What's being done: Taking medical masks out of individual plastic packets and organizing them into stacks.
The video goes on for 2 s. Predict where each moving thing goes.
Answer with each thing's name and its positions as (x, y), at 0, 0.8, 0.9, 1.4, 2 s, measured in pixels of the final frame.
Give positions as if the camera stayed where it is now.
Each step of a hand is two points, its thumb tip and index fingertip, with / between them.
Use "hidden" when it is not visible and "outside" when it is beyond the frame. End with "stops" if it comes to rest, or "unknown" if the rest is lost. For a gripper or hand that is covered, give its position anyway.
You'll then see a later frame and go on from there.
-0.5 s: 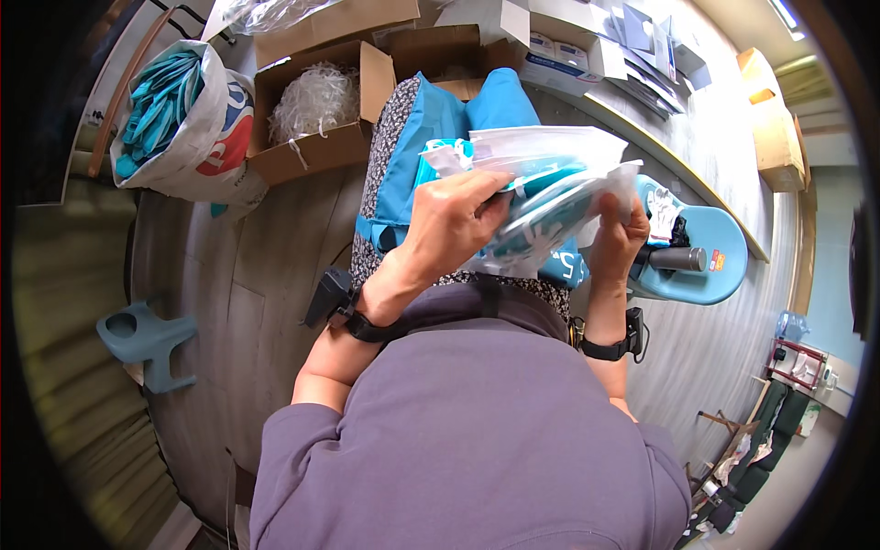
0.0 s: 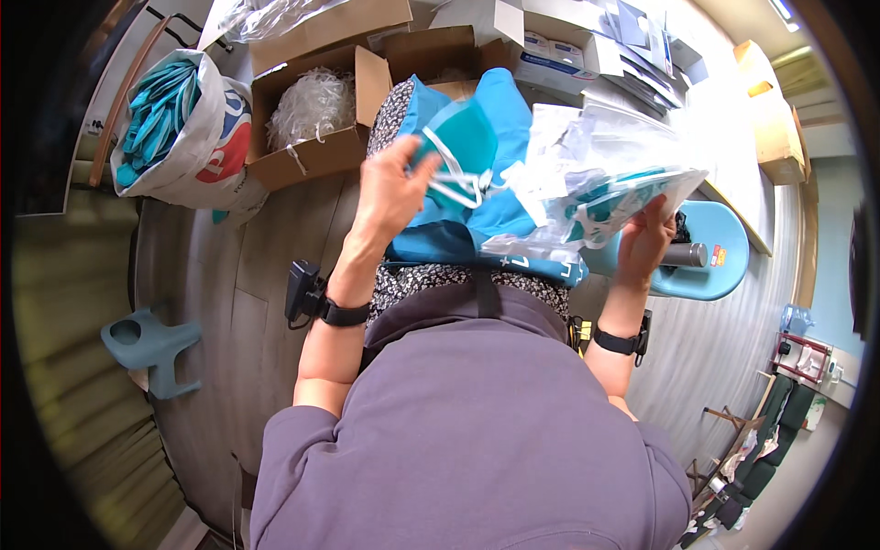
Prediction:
bunch of clear plastic mask packets: (605, 181) (588, 171) (586, 171) (624, 157) (578, 157)
teal mask with white straps: (459, 151) (449, 174) (449, 174) (449, 174) hidden
teal mask with white straps: hidden (581, 189) (579, 187) (508, 171) (455, 169)
left hand: (433, 166)/(427, 159) (523, 210)/(526, 196) (524, 212)/(526, 198) (475, 187)/(473, 178) (512, 191)/(522, 169)
right hand: (660, 199)/(656, 184) (629, 194)/(621, 182) (625, 194)/(617, 182) (652, 198)/(647, 182) (624, 191)/(617, 176)

